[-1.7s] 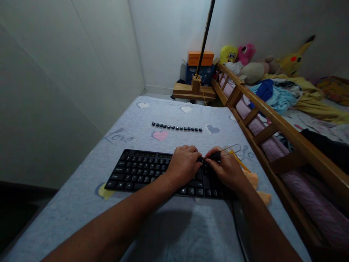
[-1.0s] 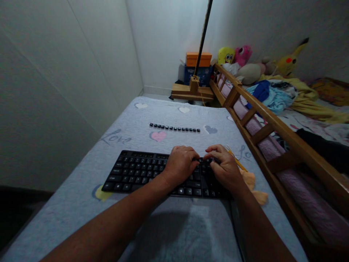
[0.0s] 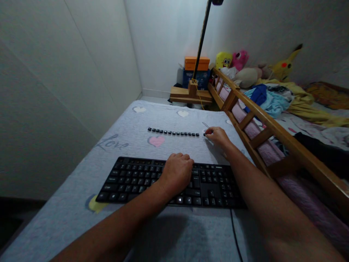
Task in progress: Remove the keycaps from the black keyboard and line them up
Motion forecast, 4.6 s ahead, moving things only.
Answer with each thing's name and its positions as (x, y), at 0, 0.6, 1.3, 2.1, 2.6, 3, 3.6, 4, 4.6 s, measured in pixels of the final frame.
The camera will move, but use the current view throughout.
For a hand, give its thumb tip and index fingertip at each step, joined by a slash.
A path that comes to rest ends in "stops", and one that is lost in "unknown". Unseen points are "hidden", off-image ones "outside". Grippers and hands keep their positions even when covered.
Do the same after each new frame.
black wire keycap puller: (208, 127) (204, 128) (204, 128) (204, 128) (222, 140) (224, 164) (218, 172) (220, 169) (221, 169)
right hand: (206, 136)/(205, 135) (204, 136)/(202, 135) (204, 136)/(202, 134) (204, 136)/(203, 134) (225, 132)/(217, 139) (217, 165)/(216, 167) (211, 171)/(211, 172) (214, 169)/(213, 169) (214, 170)/(213, 168)

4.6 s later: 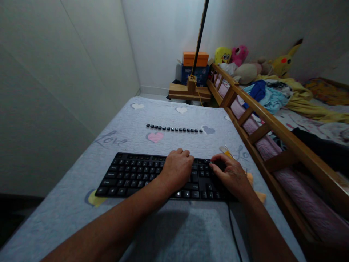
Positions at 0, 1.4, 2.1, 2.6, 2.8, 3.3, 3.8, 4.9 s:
black wire keycap puller: (219, 164) (220, 155) (219, 155) (218, 158) (219, 159) (215, 156) (211, 123) (208, 123)
black keycap: hidden hidden hidden (201, 161) (201, 161) (203, 157) (207, 131) (205, 131)
left hand: (191, 163)/(190, 165) (192, 163)/(191, 165) (198, 167)/(198, 162) (199, 165)/(199, 162) (199, 163)/(199, 161) (199, 163)/(200, 155) (193, 163)/(193, 164) (193, 164)/(193, 166)
right hand: (212, 164)/(212, 163) (210, 160)/(209, 159) (210, 158)/(209, 158) (210, 162)/(208, 161) (215, 163)/(211, 167) (207, 158)/(204, 157) (209, 133)/(207, 131) (206, 133)/(205, 130)

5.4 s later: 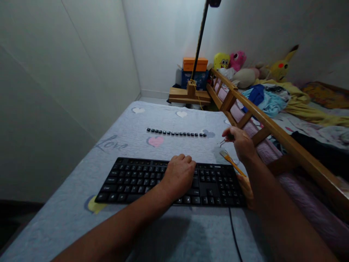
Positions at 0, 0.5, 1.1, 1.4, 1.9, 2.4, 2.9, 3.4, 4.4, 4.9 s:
black wire keycap puller: (228, 138) (228, 165) (223, 171) (225, 170) (224, 167) (226, 162) (225, 160) (228, 160) (225, 168) (218, 163)
left hand: (194, 170)/(193, 170) (194, 169)/(193, 171) (194, 168)/(193, 170) (194, 168)/(193, 170) (194, 169)/(193, 170) (194, 169)/(193, 170) (193, 169)/(193, 170) (198, 171)/(195, 169) (205, 171)/(205, 169) (204, 169)/(204, 163)
right hand: (230, 130)/(222, 137) (219, 166)/(219, 167) (216, 170)/(215, 171) (218, 169)/(217, 168) (217, 168)/(216, 167) (216, 165)/(216, 165) (216, 163)/(215, 162) (217, 163)/(217, 162) (220, 171)/(215, 173) (212, 164)/(209, 163)

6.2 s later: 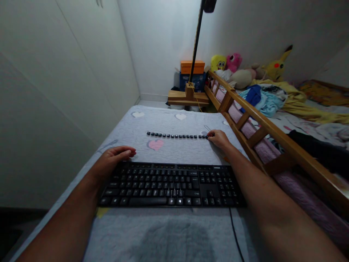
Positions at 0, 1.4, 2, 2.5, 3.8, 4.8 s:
black wire keycap puller: (210, 130) (210, 129) (221, 133) (231, 146) (160, 167) (136, 167)
left hand: (134, 152)/(135, 152) (133, 153)/(135, 152) (134, 153)/(135, 153) (133, 153)/(135, 152) (120, 156)/(125, 155) (118, 166)/(122, 163)
right hand: (209, 139)/(206, 137) (209, 138)/(207, 137) (214, 132)/(213, 134) (234, 137)/(225, 142) (151, 172)/(147, 169) (129, 172)/(123, 170)

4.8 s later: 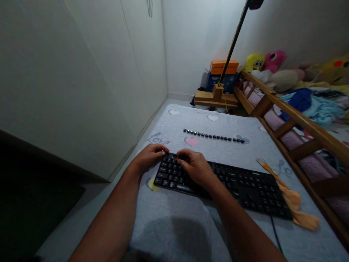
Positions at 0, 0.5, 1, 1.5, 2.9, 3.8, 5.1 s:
black wire keycap puller: (185, 158) (178, 158) (178, 158) (177, 158) (177, 162) (176, 161) (174, 154)
right hand: (179, 161)/(175, 158) (172, 161)/(167, 158) (172, 162)/(167, 159) (172, 161)/(167, 158) (171, 164)/(165, 161) (170, 162)/(166, 161) (168, 159)/(166, 157)

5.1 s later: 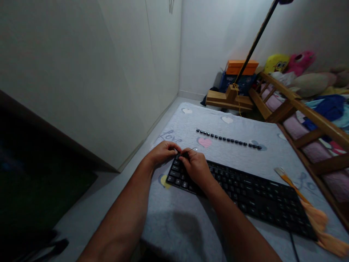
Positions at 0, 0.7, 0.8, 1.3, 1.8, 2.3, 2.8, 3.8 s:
right hand: (181, 158)/(179, 155) (182, 155)/(180, 154) (181, 156)/(179, 155) (180, 159)/(179, 156) (178, 158)/(178, 157) (180, 156)/(178, 155) (180, 155)/(178, 154) (185, 152)/(184, 150)

